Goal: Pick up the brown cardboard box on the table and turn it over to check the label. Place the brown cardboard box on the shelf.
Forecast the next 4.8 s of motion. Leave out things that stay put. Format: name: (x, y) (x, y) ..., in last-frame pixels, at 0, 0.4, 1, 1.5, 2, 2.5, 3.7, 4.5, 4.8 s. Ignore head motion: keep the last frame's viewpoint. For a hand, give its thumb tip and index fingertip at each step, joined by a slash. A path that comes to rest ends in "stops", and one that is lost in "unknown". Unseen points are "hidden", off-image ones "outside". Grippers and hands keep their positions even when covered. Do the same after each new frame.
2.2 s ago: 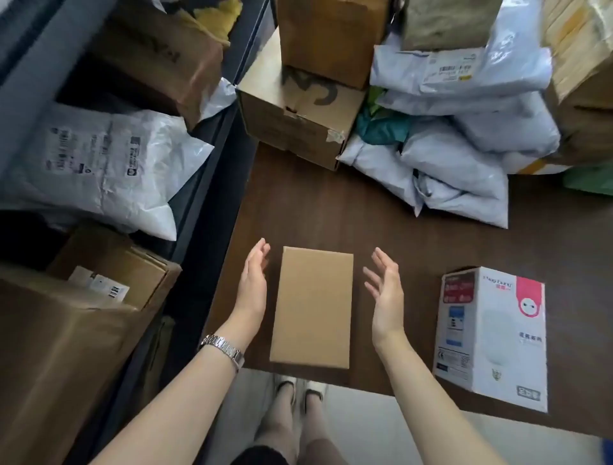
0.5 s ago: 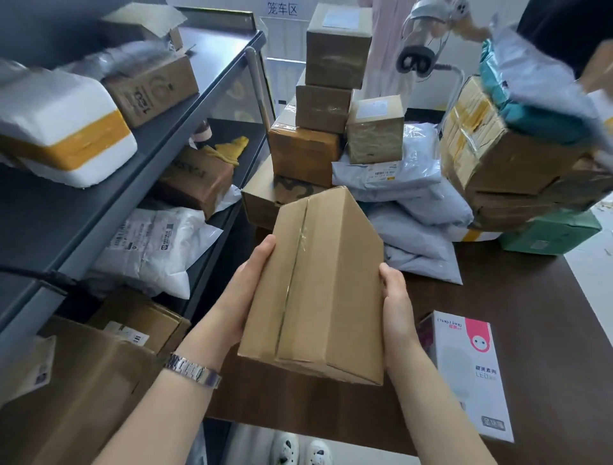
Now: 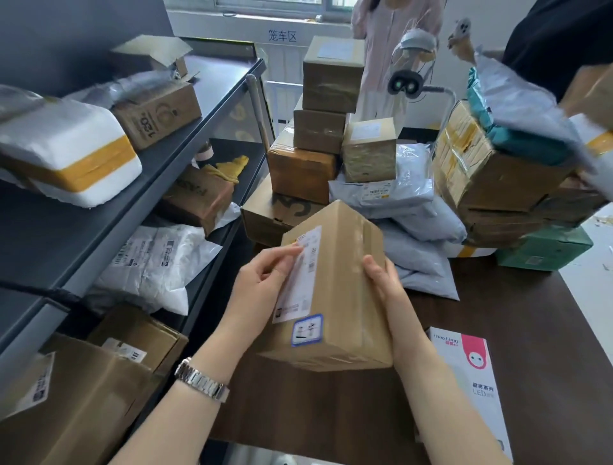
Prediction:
brown cardboard box: (328, 288) (318, 280) (306, 241) (272, 254) hidden hidden hidden hidden hidden
left hand: (288, 257)/(306, 249) (298, 257)/(302, 258) (278, 218)/(260, 196) (184, 228)/(203, 200) unknown
right hand: (360, 258)/(361, 247) (369, 258)/(370, 251) (339, 229)/(340, 209) (333, 207)/(306, 179) unknown

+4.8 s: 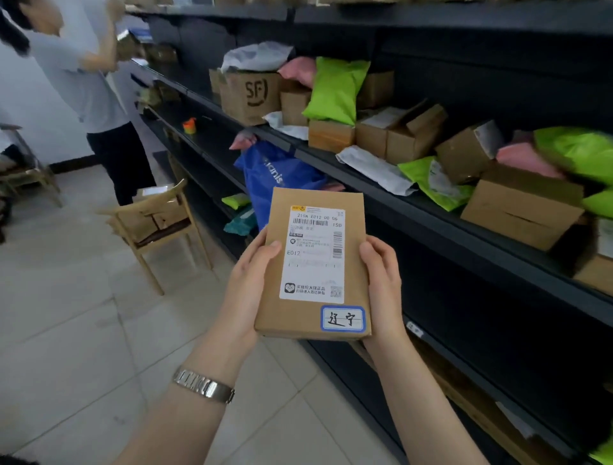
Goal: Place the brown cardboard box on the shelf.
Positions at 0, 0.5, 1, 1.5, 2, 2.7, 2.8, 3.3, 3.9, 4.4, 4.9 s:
brown cardboard box: (314, 264) (321, 255) (346, 263) (369, 250) (374, 245) (377, 239) (377, 239) (377, 239) hidden hidden hidden
left hand: (278, 244)/(276, 225) (308, 234)/(314, 225) (337, 245)/(333, 244) (368, 231)/(369, 235) (369, 220)/(369, 220) (318, 175)/(332, 171) (310, 166)/(329, 164) (405, 277)/(447, 278) unknown
right hand: (357, 245)/(357, 238) (350, 253)/(351, 250) (367, 268)/(371, 266) (389, 240)/(394, 243) (401, 236)/(405, 244) (393, 239)/(391, 222) (390, 232)/(392, 216) outside unknown

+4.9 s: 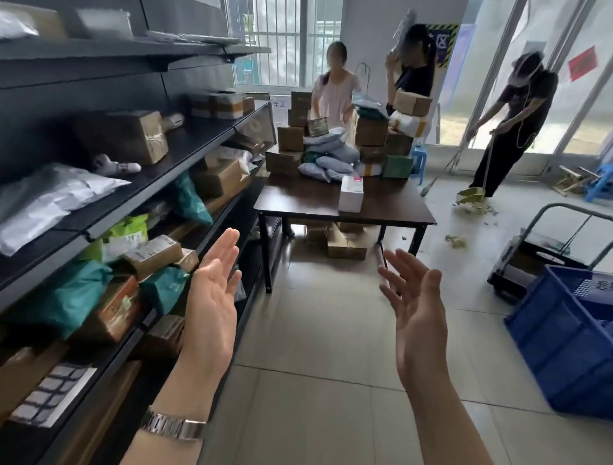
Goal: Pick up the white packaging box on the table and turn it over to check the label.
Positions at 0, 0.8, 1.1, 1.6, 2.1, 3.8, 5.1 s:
white and pink light bulb box: (351, 194) (351, 194) (351, 194) (351, 194) (351, 194) (361, 127) (354, 113)
left hand: (212, 263)/(232, 230) (296, 147)/(308, 138) (312, 141)/(322, 133) (327, 139)/(333, 135) (333, 179)/(337, 180) (351, 128)/(353, 125) (345, 115)/(345, 110)
right hand: (438, 272)/(396, 250) (388, 151)/(372, 147) (392, 144)/(379, 141) (383, 139)/(376, 140) (368, 174)/(365, 173) (370, 127)/(368, 126) (363, 111)/(362, 115)

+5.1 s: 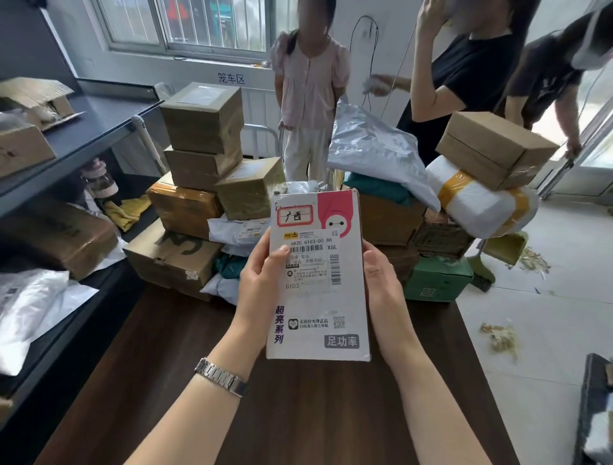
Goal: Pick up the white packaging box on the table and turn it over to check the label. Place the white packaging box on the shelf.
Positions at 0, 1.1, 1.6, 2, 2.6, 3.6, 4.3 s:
white and pink light bulb box: (318, 276) (249, 411) hidden hidden hidden hidden hidden
left hand: (290, 248)/(291, 224) (192, 361)/(144, 317) unknown
right hand: (360, 251)/(353, 237) (292, 314)/(283, 277) unknown

